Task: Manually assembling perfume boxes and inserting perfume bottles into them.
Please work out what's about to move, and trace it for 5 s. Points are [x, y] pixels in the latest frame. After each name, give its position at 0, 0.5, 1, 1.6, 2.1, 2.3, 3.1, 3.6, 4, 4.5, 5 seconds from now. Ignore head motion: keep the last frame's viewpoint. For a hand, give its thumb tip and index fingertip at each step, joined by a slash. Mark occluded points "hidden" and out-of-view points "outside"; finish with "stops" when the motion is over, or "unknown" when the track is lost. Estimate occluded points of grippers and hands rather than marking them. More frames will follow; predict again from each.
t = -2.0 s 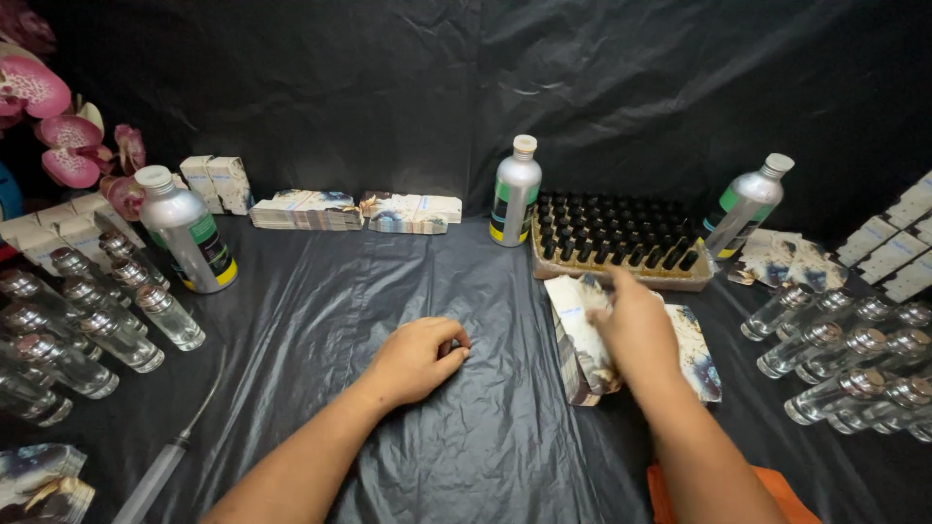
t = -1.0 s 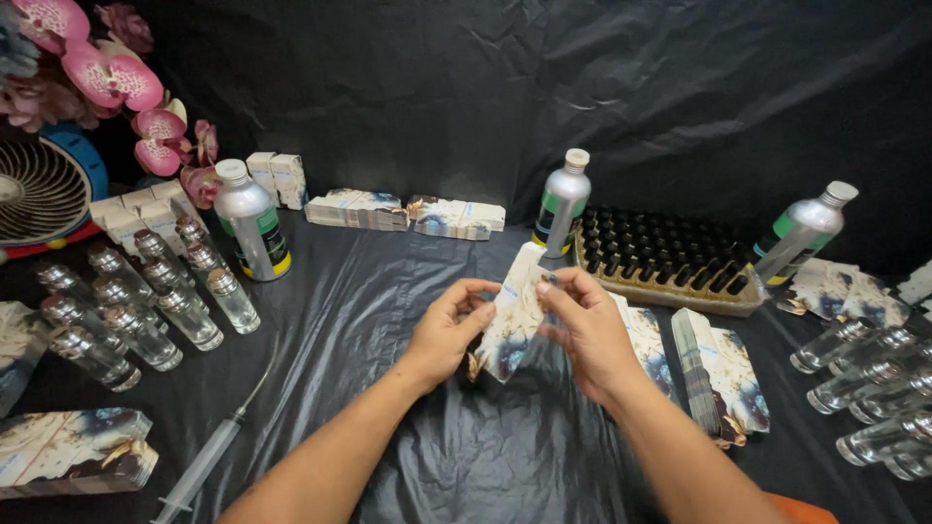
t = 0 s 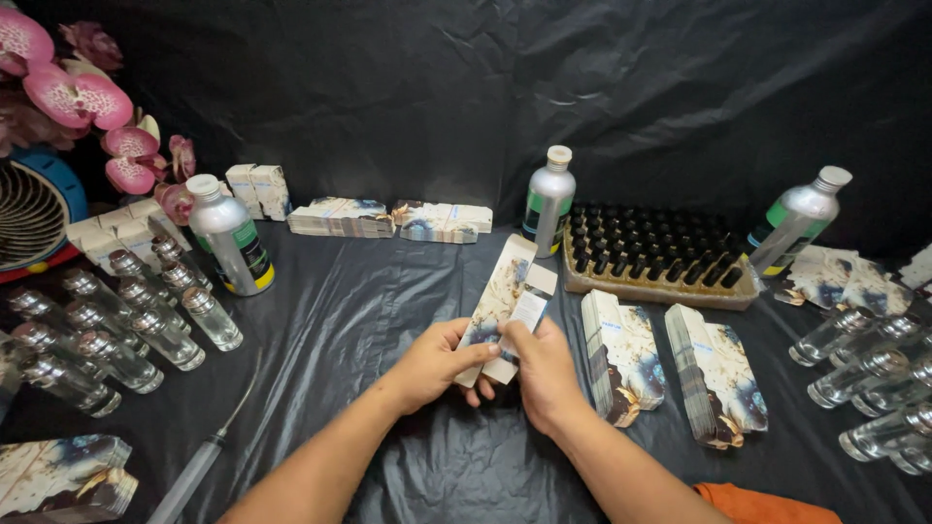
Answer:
floral printed perfume box: [504, 311] [500, 308] [503, 301] [510, 328] [502, 314] [506, 325] [460, 318] [464, 314] [462, 314] [468, 305] [457, 321]
left hand: [497, 351]/[501, 347] [495, 344]/[493, 347] [496, 339]/[495, 340] [504, 362]/[501, 363] [492, 350]/[489, 352] [499, 362]/[498, 361] [445, 288]/[435, 282] [452, 301]/[452, 283] [447, 293]/[449, 285] [473, 335]/[477, 325] [441, 298]/[432, 302]
right hand: [504, 324]/[505, 321] [485, 332]/[489, 329] [493, 325]/[493, 326] [541, 302]/[539, 300] [503, 324]/[495, 318] [525, 310]/[523, 302] [463, 354]/[464, 338] [472, 348]/[467, 341] [470, 348]/[465, 343] [476, 343]/[473, 338] [465, 358]/[459, 352]

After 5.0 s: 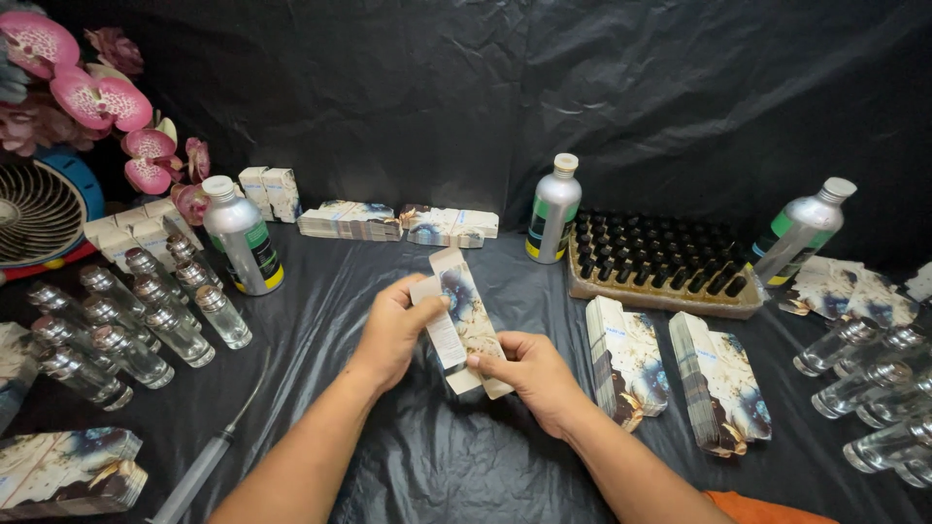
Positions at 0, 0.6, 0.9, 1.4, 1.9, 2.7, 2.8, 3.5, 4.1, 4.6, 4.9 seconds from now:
floral printed perfume box: [462, 323] [487, 307] [488, 317] [502, 345] [508, 361] [518, 373] [518, 373] [520, 380] [511, 374] [516, 381] [517, 383]
left hand: [447, 300]/[437, 304] [464, 306]/[460, 310] [475, 309]/[467, 304] [496, 343]/[487, 301] [507, 358]/[509, 316] [512, 370]/[518, 330] [515, 370]/[520, 329] [515, 373]/[522, 331] [508, 367]/[516, 324] [511, 371]/[519, 329] [514, 374]/[521, 331]
right hand: [469, 359]/[463, 353] [502, 330]/[486, 323] [502, 333]/[477, 326] [521, 310]/[520, 289] [531, 303]/[533, 279] [534, 310]/[529, 294] [529, 306]/[522, 288] [516, 306]/[522, 295] [522, 301]/[517, 288] [517, 305]/[520, 294] [514, 308]/[520, 298]

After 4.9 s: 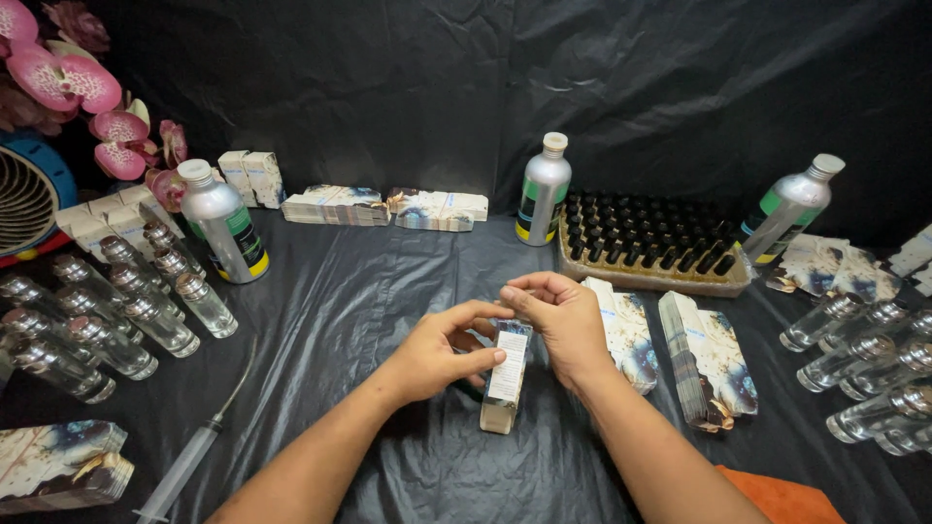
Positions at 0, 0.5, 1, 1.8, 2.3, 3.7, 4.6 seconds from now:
floral printed perfume box: [507, 367] [501, 360] [494, 355] [490, 354] [487, 356] [477, 352] [501, 316]
left hand: [503, 358]/[510, 315] [500, 352]/[507, 309] [492, 344]/[496, 302] [485, 338]/[482, 297] [482, 336]/[478, 294] [476, 321]/[476, 280] [499, 360]/[479, 270]
right hand: [504, 292]/[510, 282] [515, 285]/[512, 273] [517, 275]/[498, 272] [509, 289]/[501, 288] [508, 293]/[498, 293] [497, 301]/[484, 287] [506, 288]/[508, 273]

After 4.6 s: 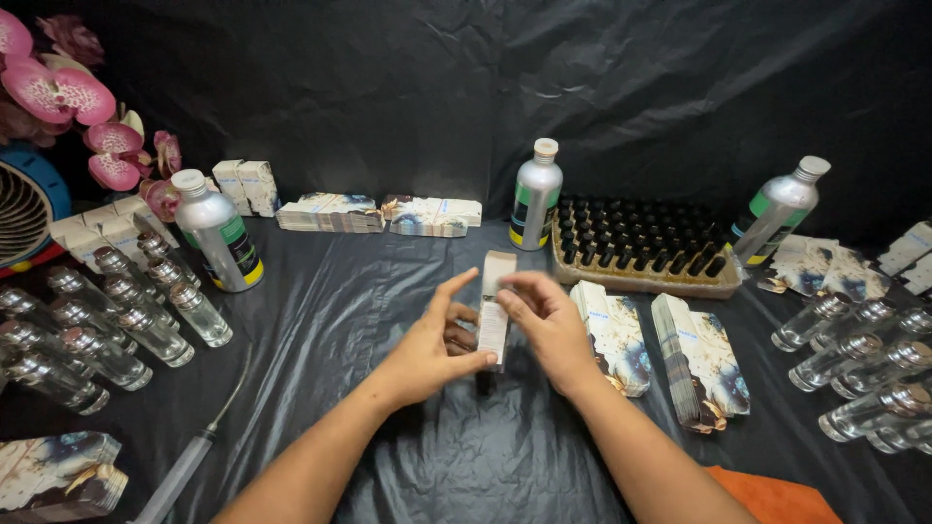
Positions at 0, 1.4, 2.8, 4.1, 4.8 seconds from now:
floral printed perfume box: [494, 320] [502, 354] [496, 349] [491, 344] [485, 336]
left hand: [492, 363]/[472, 275] [499, 373]/[503, 319] [496, 367]/[497, 310] [490, 363]/[494, 304] [486, 362]/[491, 296]
right hand: [498, 292]/[501, 277] [504, 290]/[501, 279] [505, 276]/[493, 262] [505, 280]/[495, 263] [485, 315]/[497, 252]

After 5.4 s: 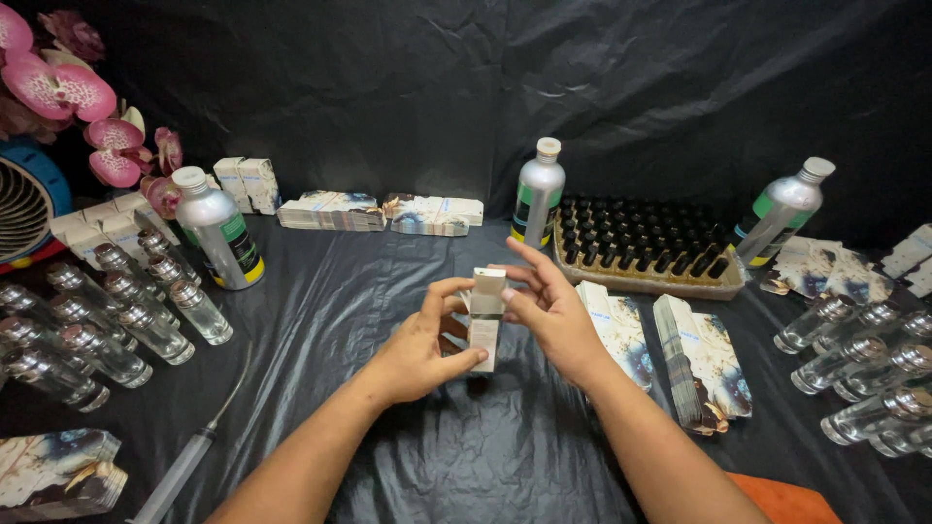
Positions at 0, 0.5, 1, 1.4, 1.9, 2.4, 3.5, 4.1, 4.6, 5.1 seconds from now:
small perfume bottle with black cap: hidden hidden hidden [722, 263] [703, 188] [501, 283] hidden hidden hidden hidden
left hand: [481, 358]/[473, 285] [484, 355]/[474, 293] [484, 346]/[477, 295] [484, 349]/[477, 298] [484, 343]/[475, 293] [487, 352]/[478, 296] [490, 341]/[481, 276] [489, 347]/[469, 286] [489, 346]/[469, 284] [487, 329]/[489, 289]
right hand: [505, 294]/[511, 242] [506, 293]/[510, 242] [745, 212]/[744, 195] [723, 246]/[725, 233] [717, 174]/[724, 161] [509, 271]/[514, 251] [496, 313]/[493, 278] [506, 283]/[493, 274] [500, 302]/[491, 295] [510, 300]/[486, 284]

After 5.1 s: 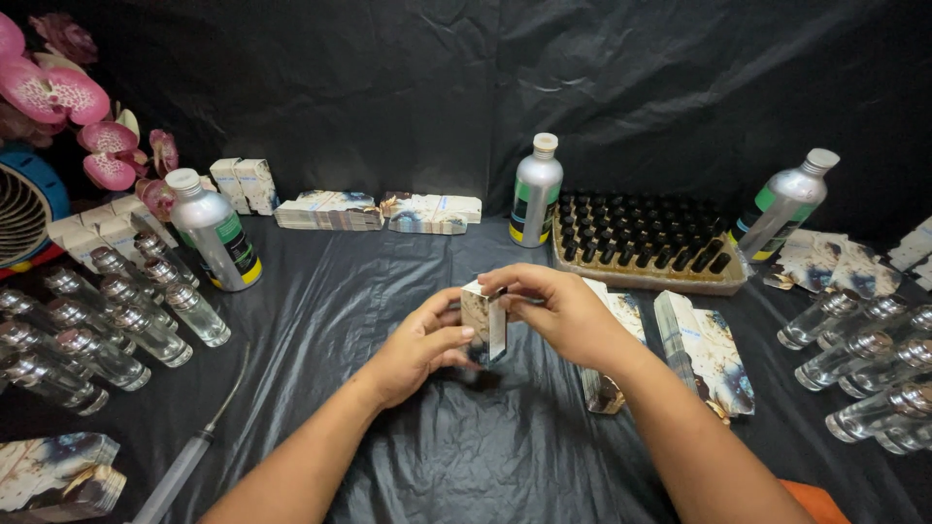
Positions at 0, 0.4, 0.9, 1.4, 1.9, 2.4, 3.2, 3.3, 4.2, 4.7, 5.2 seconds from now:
floral printed perfume box: [484, 322] [459, 294] [458, 324] [429, 293] [495, 231] stops
left hand: [481, 329]/[483, 289] [468, 307]/[448, 273] [459, 348]/[455, 269] [429, 306]/[418, 250] [486, 242]/[490, 209] [492, 240]/[489, 210] [494, 239]/[508, 206] [493, 239]/[507, 205] [498, 242]/[496, 183] [473, 302]/[467, 226] [468, 333]/[469, 282]
right hand: [503, 299]/[479, 284] [469, 323]/[477, 278] [479, 327]/[472, 319] [511, 341]/[512, 337] [513, 371]/[526, 370] [512, 369]/[525, 369] [513, 370]/[525, 368] [513, 370]/[526, 368] [515, 364]/[531, 366] [608, 329]/[634, 315] [617, 339]/[644, 293]

